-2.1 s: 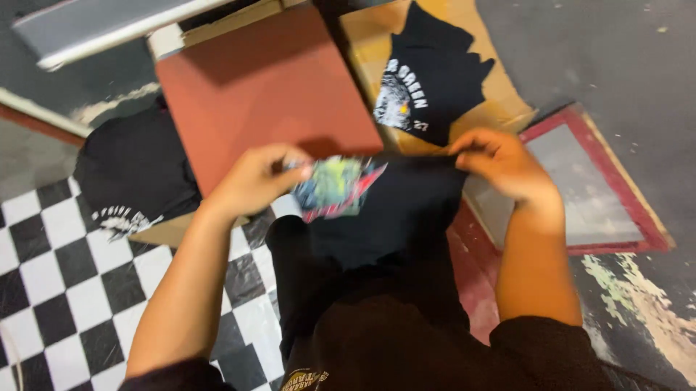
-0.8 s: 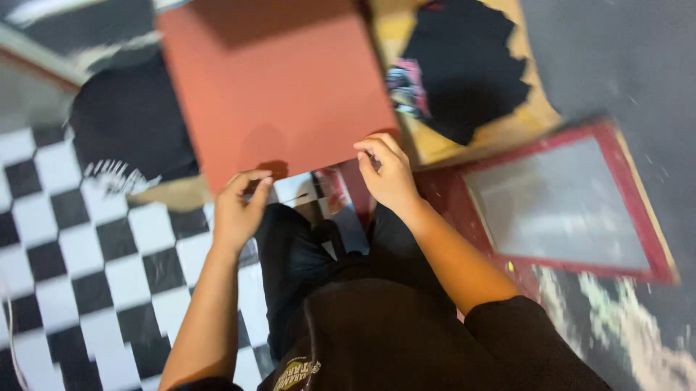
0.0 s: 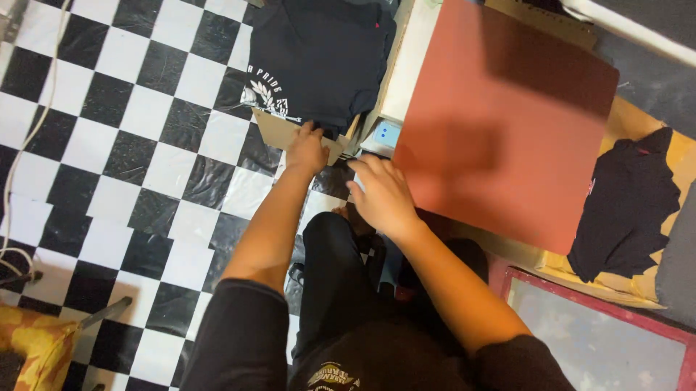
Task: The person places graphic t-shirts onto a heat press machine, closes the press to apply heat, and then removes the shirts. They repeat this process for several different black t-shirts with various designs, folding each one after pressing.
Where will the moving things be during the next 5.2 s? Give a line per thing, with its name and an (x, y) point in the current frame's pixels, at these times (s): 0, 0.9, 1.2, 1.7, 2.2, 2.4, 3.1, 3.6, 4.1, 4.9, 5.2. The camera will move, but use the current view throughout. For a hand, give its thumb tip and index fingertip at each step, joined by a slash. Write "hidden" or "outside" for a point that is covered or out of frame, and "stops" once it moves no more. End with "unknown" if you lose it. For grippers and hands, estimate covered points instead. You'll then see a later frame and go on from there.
black t-shirt with white skull and laurel print: (318, 63) (330, 49) (337, 51) (327, 210) (429, 345) (464, 339) (518, 322) (619, 240) (491, 213) (479, 236) (490, 255)
left hand: (329, 149)/(323, 132) (315, 98)/(318, 85) (282, 94)/(280, 85) (225, 114)/(219, 93) (338, 285)/(336, 278) (380, 306)/(371, 287) (416, 290)/(404, 266) (506, 142)/(463, 140) (405, 231)/(397, 219) (433, 191)/(431, 145) (445, 220)/(430, 198)
right hand: (353, 183)/(353, 165) (332, 91)/(332, 60) (333, 89)/(319, 64) (420, 165)/(413, 149) (519, 317)/(503, 304) (620, 316)/(604, 295) outside outside (584, 284)/(584, 270) (554, 219)/(569, 212) (588, 293)/(612, 281)

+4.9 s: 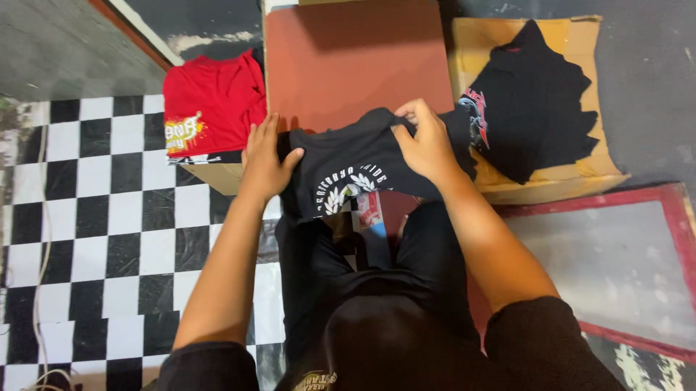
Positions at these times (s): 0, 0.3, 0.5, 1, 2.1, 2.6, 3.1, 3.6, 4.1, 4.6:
black t-shirt with white skull and laurel print: (359, 168) (361, 176) (365, 194) (379, 221) (354, 224) (356, 144) (356, 140) (360, 146) (358, 147) (364, 150)
left hand: (300, 150)/(273, 116) (309, 166)/(291, 155) (305, 202)/(283, 192) (323, 231)/(318, 214) (259, 224)/(245, 232) (273, 98)/(235, 50) (293, 199)/(273, 192) (265, 202)/(268, 211) (273, 203)/(279, 199) (271, 197)/(274, 194)
right hand: (397, 125)/(401, 114) (434, 166)/(441, 147) (450, 188)/(452, 157) (453, 219)/(463, 203) (472, 211)/(474, 193) (468, 63)/(485, 35) (443, 180)/(454, 172) (450, 184)/(445, 182) (462, 181)/(472, 178) (463, 183)/(465, 175)

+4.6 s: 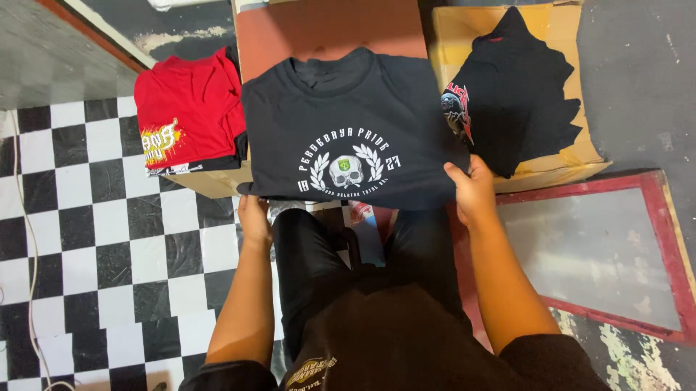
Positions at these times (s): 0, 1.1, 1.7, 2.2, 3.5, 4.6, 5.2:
black t-shirt with white skull and laurel print: (348, 136) (343, 135) (350, 169) (353, 173) (341, 105) (349, 119) (338, 116)
left hand: (257, 187)/(260, 185) (264, 170)/(250, 174) (269, 208)/(252, 208) (191, 189)/(185, 174) (230, 157)/(238, 160) (252, 193)/(257, 206) (249, 184)/(248, 190)
right hand: (449, 164)/(450, 156) (428, 145)/(449, 131) (437, 183)/(448, 168) (501, 148)/(504, 111) (469, 128)/(480, 130) (455, 170)/(464, 157) (399, 170)/(409, 141)

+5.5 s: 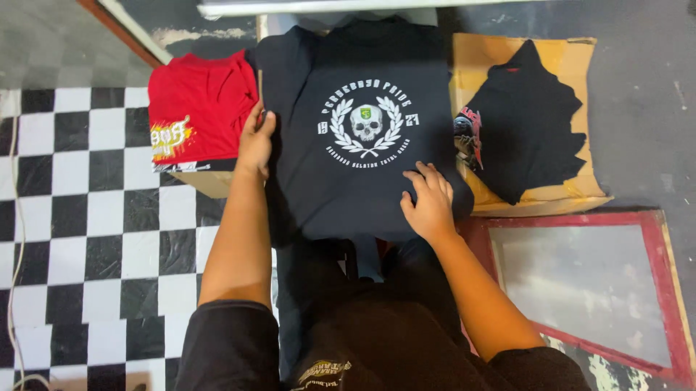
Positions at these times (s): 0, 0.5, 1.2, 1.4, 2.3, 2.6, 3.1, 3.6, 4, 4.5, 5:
left hand: (272, 115)/(261, 102) (258, 131)/(238, 122) (270, 210)/(268, 218) (265, 209)/(263, 220) (362, 175)/(343, 136) (364, 174)/(344, 136) (363, 171)/(343, 133) (367, 176)/(336, 127) (366, 180)/(335, 127) (352, 149)/(333, 114) (343, 142)/(332, 113)
right hand: (407, 194)/(408, 172) (408, 196)/(408, 174) (446, 189)/(453, 183) (452, 189)/(458, 185) (377, 189)/(390, 158) (381, 180)/(376, 154) (375, 183)/(367, 147) (382, 179)/(394, 148) (383, 147)/(395, 119) (373, 140)/(390, 113) (394, 150)/(410, 124)

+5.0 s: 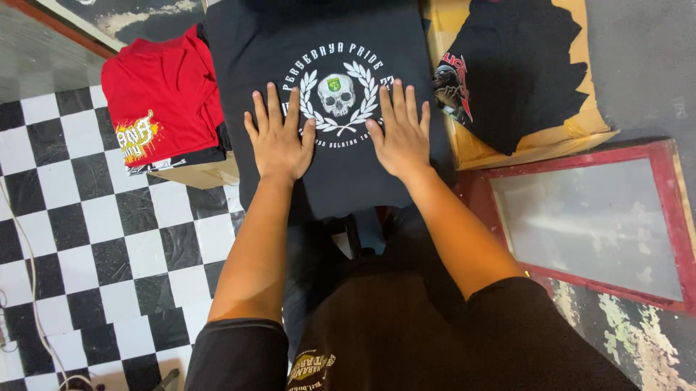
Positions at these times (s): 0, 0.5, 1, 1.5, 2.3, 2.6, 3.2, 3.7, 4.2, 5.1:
black t-shirt with white skull and laurel print: (335, 106) (335, 108) (336, 109) (339, 125) stops
left hand: (311, 121)/(294, 89) (271, 177)/(246, 155) (252, 187)/(242, 189) (257, 207)/(247, 202) (343, 145)/(325, 109) (347, 146)/(326, 109) (346, 146)/(322, 108) (342, 142)/(322, 107) (322, 128)/(309, 96) (319, 127)/(308, 95)
right hand: (369, 121)/(385, 87) (429, 149)/(441, 119) (430, 150)/(445, 136) (433, 171)/(451, 155) (348, 159)/(352, 124) (357, 134)/(347, 108) (356, 141)/(343, 109) (365, 143)/(379, 105) (337, 148)/(339, 113) (348, 153)/(348, 116)

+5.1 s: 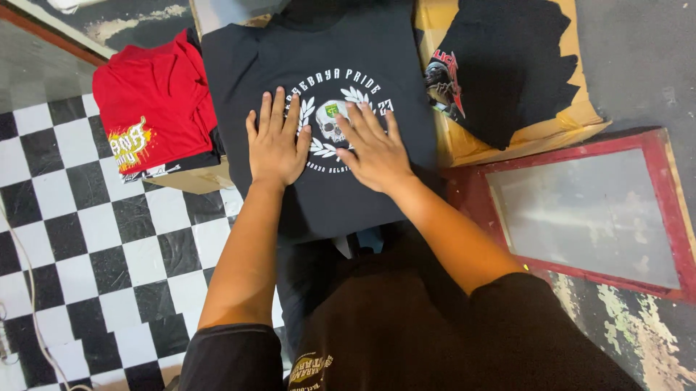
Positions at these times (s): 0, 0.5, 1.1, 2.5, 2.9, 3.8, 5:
black t-shirt with white skull and laurel print: (331, 124) (333, 125) (337, 124) (333, 125) (332, 124) (330, 100) (317, 68)
left hand: (307, 127)/(295, 96) (278, 118)/(271, 100) (220, 74)/(203, 60) (282, 190)/(260, 162) (288, 247)/(244, 201) (278, 227)/(248, 201) (285, 184)/(283, 146)
right hand: (336, 152)/(335, 116) (368, 150)/(378, 112) (372, 150)/(384, 113) (380, 153)/(390, 118) (413, 208)/(442, 147) (425, 189)/(436, 153) (376, 151)/(388, 104)

